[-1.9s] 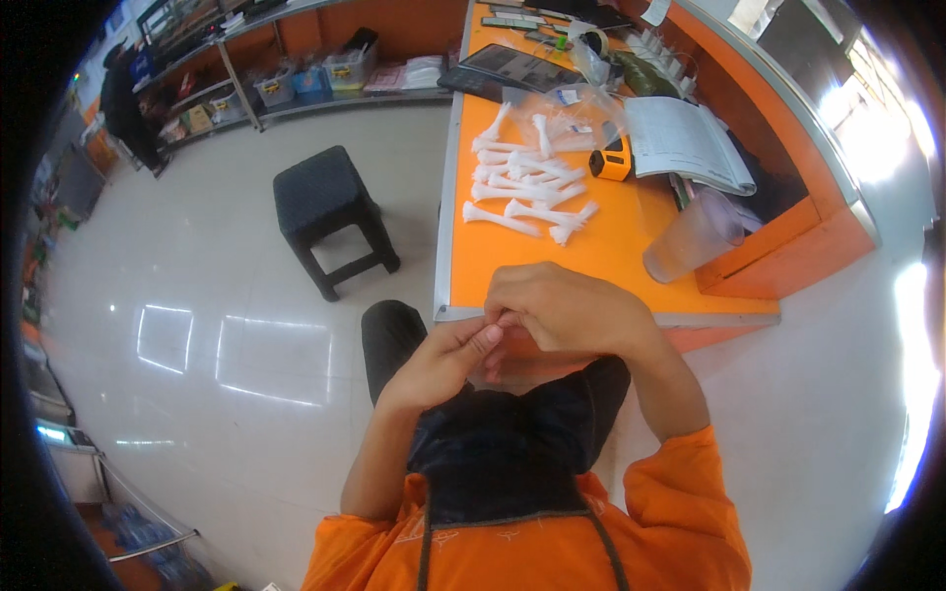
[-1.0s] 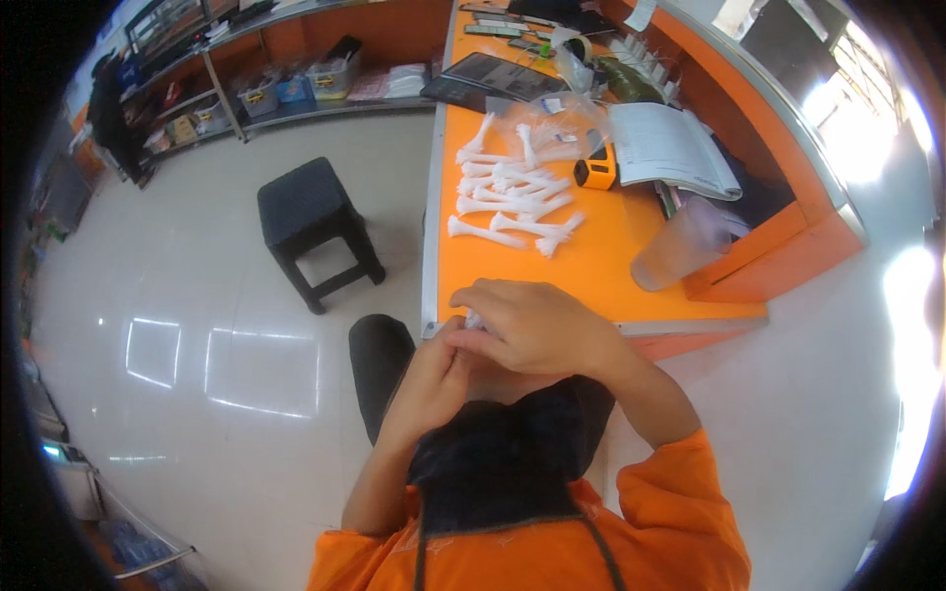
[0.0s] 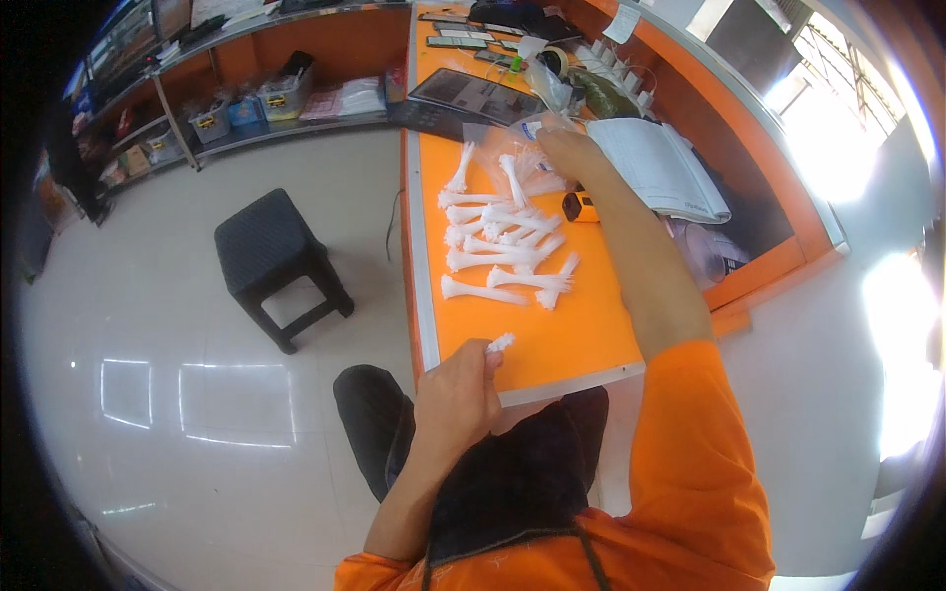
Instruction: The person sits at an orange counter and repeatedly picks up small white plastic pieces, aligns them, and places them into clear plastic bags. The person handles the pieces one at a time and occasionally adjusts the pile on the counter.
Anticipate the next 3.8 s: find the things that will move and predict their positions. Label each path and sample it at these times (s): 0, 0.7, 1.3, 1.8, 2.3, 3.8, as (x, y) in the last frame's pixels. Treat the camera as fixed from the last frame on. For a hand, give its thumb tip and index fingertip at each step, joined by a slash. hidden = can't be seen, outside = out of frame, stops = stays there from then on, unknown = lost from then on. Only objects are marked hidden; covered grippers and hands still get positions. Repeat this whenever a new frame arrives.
bundle of white cable ties: (500, 343) (503, 344) (503, 344) (495, 338) (404, 295) hidden
clear plastic bag with labels: (529, 154) (535, 151) (529, 149) (528, 149) (505, 158) (505, 158)
left hand: (488, 356)/(486, 355) (495, 357)/(490, 356) (496, 356)/(490, 353) (489, 354)/(484, 351) (411, 305)/(438, 320) (469, 361)/(495, 367)
right hand: (553, 152)/(545, 143) (551, 142)/(557, 136) (548, 151)/(546, 147) (552, 135)/(555, 132) (552, 183)/(548, 181) (470, 362)/(447, 340)

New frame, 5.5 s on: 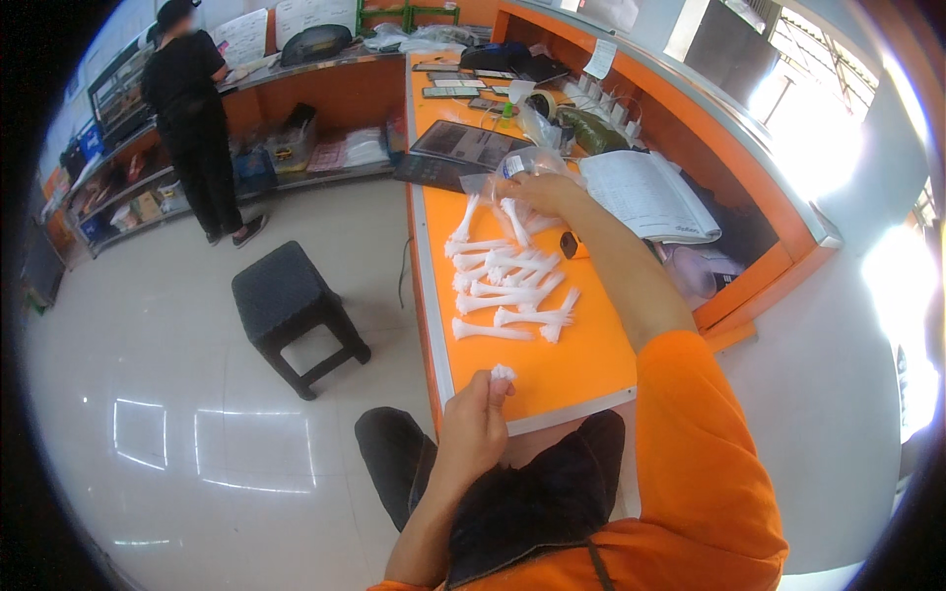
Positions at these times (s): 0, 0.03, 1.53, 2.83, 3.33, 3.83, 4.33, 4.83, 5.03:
bundle of white cable ties: (501, 375) (503, 375) (491, 369) hidden (511, 320) (493, 380) (519, 364) hidden hidden
left hand: (503, 377)/(499, 391) (504, 377)/(499, 391) (494, 373)/(493, 386) (539, 278)/(536, 281) (503, 309)/(513, 316) (496, 389)/(498, 380) (518, 372)/(511, 374) (278, 332)/(289, 338) (201, 362)/(204, 350)
right hand: (532, 200)/(502, 191) (533, 200)/(504, 191) (560, 174)/(558, 173) (550, 306)/(548, 298) (532, 331)/(518, 322) (508, 395)/(524, 396) (530, 354)/(525, 344) (249, 307)/(265, 313) (161, 327)/(179, 337)

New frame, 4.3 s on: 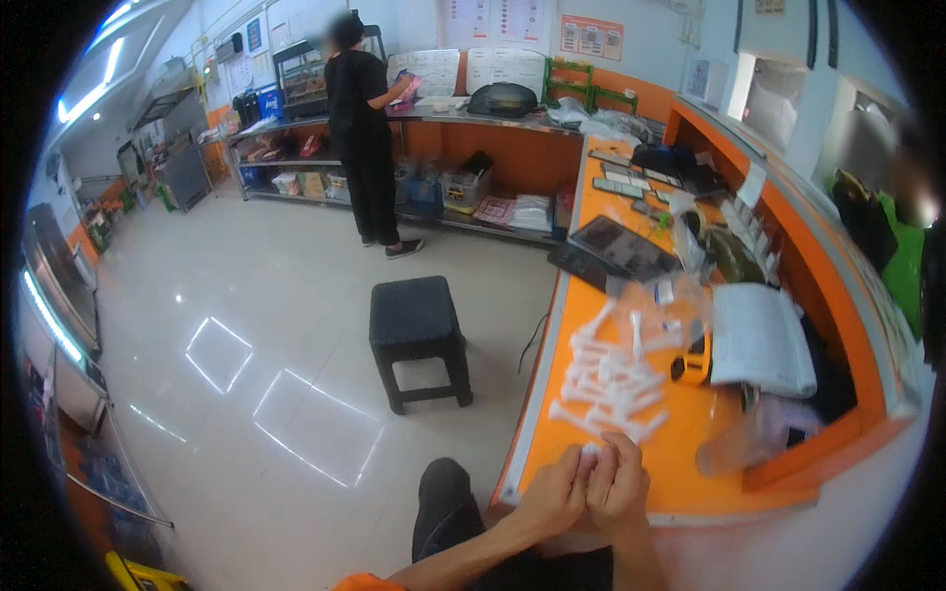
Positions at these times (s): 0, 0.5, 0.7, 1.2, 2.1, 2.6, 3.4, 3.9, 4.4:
bundle of white cable ties: (591, 452) hidden hidden hidden (436, 314) (453, 365) (520, 445) (551, 481) (557, 495)
left hand: (587, 459)/(582, 458) (411, 347)/(416, 354) (332, 337)/(337, 329) (306, 322)/(320, 333) (442, 359)/(443, 362) (472, 366)/(445, 391) (554, 439)/(559, 459) (556, 486)/(559, 486) (566, 506)/(567, 493)
right hand: (603, 446)/(603, 437) (396, 318)/(405, 327) (309, 295)/(322, 310) (290, 266)/(300, 274) (437, 306)/(454, 322) (601, 451)/(605, 444) (546, 478)/(552, 469) (550, 505)/(579, 468) (553, 511)/(566, 471)

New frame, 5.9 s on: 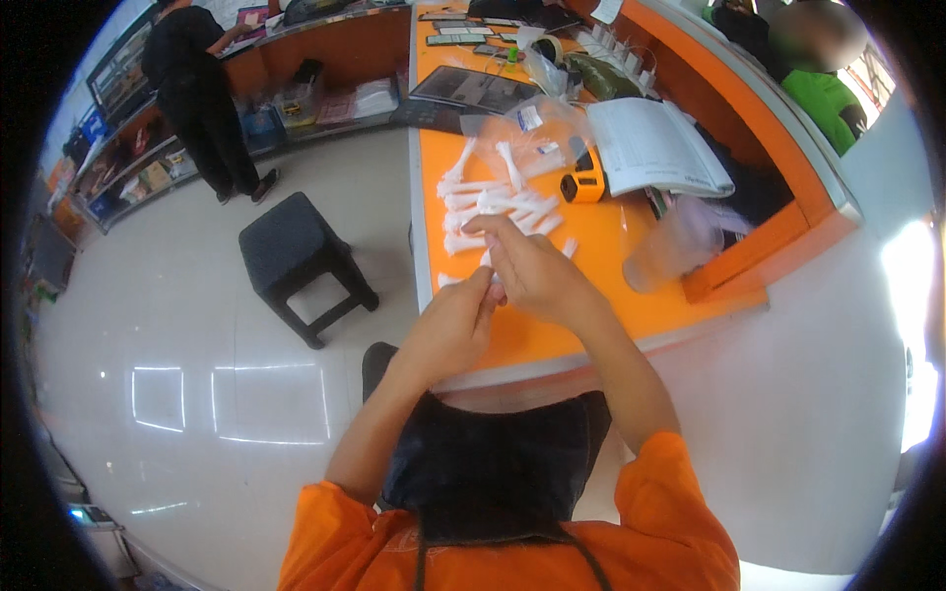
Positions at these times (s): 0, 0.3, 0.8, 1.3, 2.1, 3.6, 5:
bundle of white cable ties: (489, 266) (477, 267) (467, 264) (476, 278) (473, 275) (473, 282) (469, 290)
left hand: (497, 285)/(491, 294) (474, 281)/(477, 295) (465, 275)/(480, 289) (482, 287)/(489, 297) (481, 286)/(488, 297) (484, 293)/(490, 300) (477, 300)/(486, 315)
right hand: (485, 248)/(476, 233) (488, 272)/(482, 233) (485, 271)/(479, 250) (495, 281)/(495, 268) (502, 294)/(505, 269) (503, 312)/(508, 298) (492, 322)/(505, 308)

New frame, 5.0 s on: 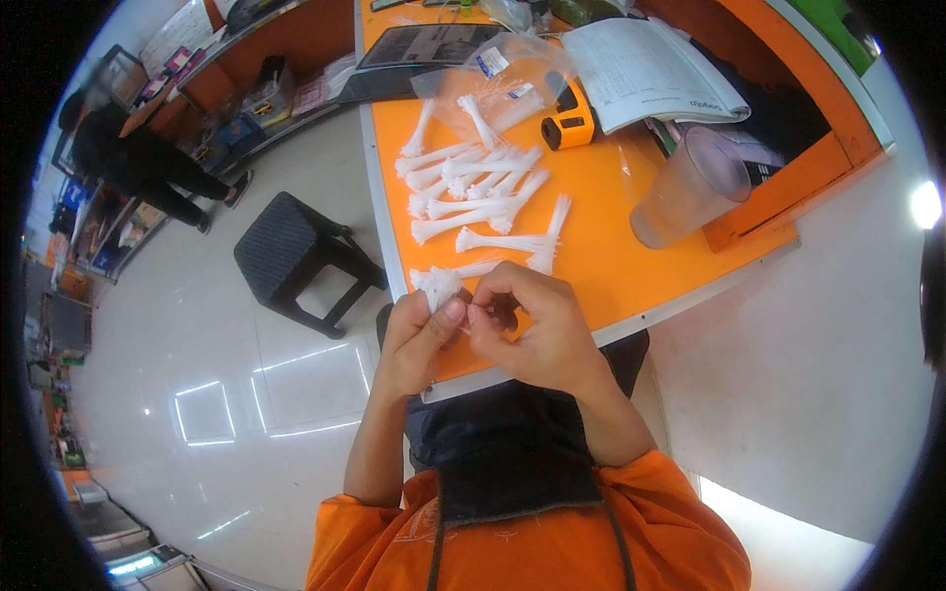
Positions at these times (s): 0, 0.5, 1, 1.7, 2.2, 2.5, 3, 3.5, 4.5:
right hand: (472, 323)/(484, 305) (471, 299)/(468, 272) (474, 303)/(471, 290) (475, 305)/(472, 279) (474, 306)/(472, 279) (480, 317)/(473, 280) (480, 311)/(480, 298) (482, 315)/(479, 297) (477, 323)/(473, 274)

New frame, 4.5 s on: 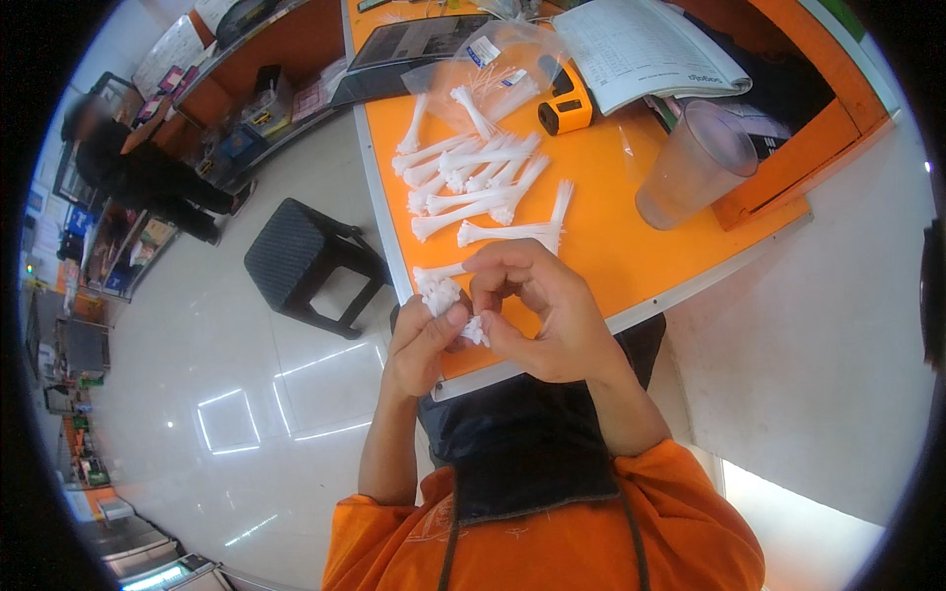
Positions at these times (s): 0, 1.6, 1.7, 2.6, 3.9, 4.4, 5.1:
left hand: (452, 307)/(474, 304) (460, 313)/(480, 300) (459, 312)/(479, 300) (461, 317)/(482, 308) (459, 321)/(479, 304) (440, 314)/(473, 314) (461, 324)/(479, 298)
right hand: (481, 319)/(472, 270) (478, 313)/(475, 287) (477, 313)/(475, 289) (479, 318)/(470, 296) (472, 314)/(467, 290) (481, 325)/(481, 315) (471, 317)/(464, 285)

